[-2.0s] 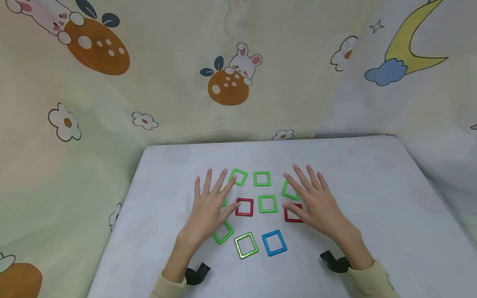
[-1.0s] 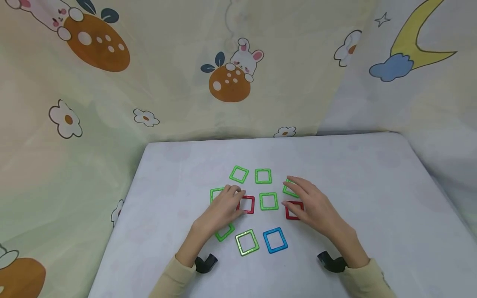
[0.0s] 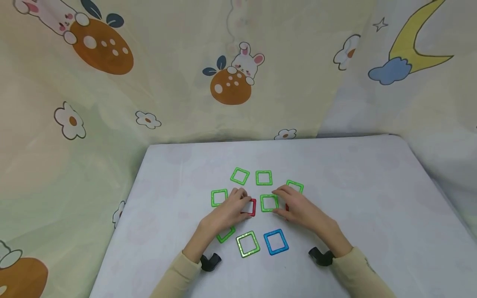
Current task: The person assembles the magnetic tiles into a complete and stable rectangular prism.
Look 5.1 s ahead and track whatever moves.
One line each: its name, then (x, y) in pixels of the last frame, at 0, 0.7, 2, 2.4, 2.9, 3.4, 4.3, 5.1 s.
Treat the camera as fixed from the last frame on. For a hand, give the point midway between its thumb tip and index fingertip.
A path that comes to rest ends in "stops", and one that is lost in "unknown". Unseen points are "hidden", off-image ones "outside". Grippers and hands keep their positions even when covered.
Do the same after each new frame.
green square magnetic tile: (219, 198) (219, 198) (219, 198) (219, 198) (219, 198) (221, 197) (224, 197) (232, 198)
left hand: (254, 210) (254, 209) (255, 206) (255, 206) (240, 199) (227, 200) (224, 199) (234, 200)
right hand: (274, 204) (269, 205) (265, 204) stops

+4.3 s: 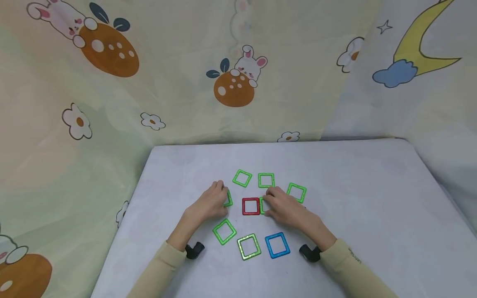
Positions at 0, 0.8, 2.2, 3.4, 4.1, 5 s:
green square magnetic tile: (226, 199) (234, 199) (241, 202) stops
left hand: (227, 201) (236, 201) (243, 203) stops
right hand: (265, 208) (265, 207) (265, 207) (263, 206) (252, 240) (251, 250)

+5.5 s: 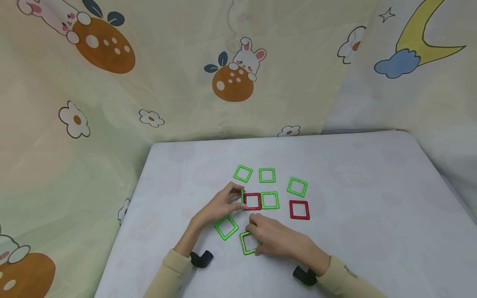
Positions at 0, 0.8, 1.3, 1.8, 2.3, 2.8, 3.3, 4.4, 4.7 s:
green square magnetic tile: (250, 243) (250, 240) (250, 241) (250, 240) (251, 239) (251, 232) (252, 225) (252, 212) (251, 210)
right hand: (253, 245) (252, 243) (251, 242) (251, 240) (252, 235) (253, 229) (254, 223) (254, 212) (254, 211)

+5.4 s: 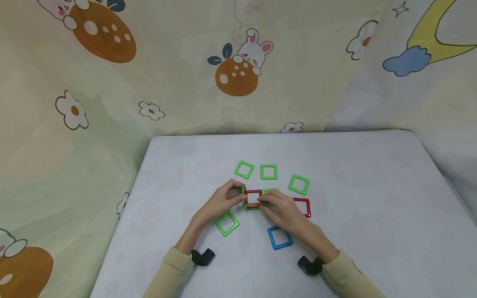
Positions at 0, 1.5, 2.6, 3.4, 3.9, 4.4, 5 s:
blue square magnetic tile: (280, 237) (280, 238) (282, 239) (284, 241) (283, 240) (281, 229) (279, 217)
right hand: (260, 207) (279, 234) (279, 240) (284, 236) (284, 236) (284, 228) (282, 216)

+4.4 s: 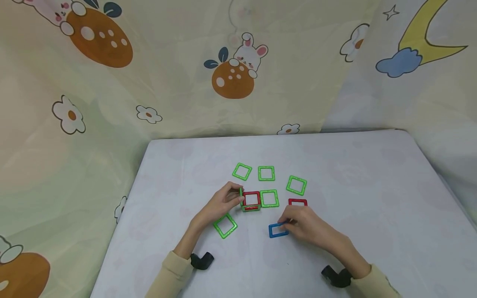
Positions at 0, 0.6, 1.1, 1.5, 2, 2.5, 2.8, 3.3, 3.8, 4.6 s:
blue square magnetic tile: (279, 229) (276, 218) (272, 210) (269, 206) stops
right hand: (282, 228) (280, 217) (275, 210) (274, 206) (274, 207) (275, 206) (275, 206) (284, 205) (291, 206) (296, 209)

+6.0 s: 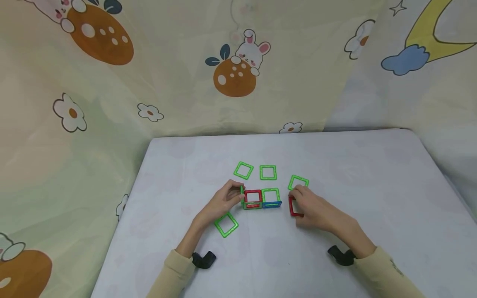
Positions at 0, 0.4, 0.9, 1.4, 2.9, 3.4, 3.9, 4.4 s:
red square magnetic tile: (297, 206) (295, 205) (291, 201) (287, 198) (282, 194) stops
right hand: (296, 209) (293, 207) (293, 202) (289, 198) (283, 195) (282, 196) stops

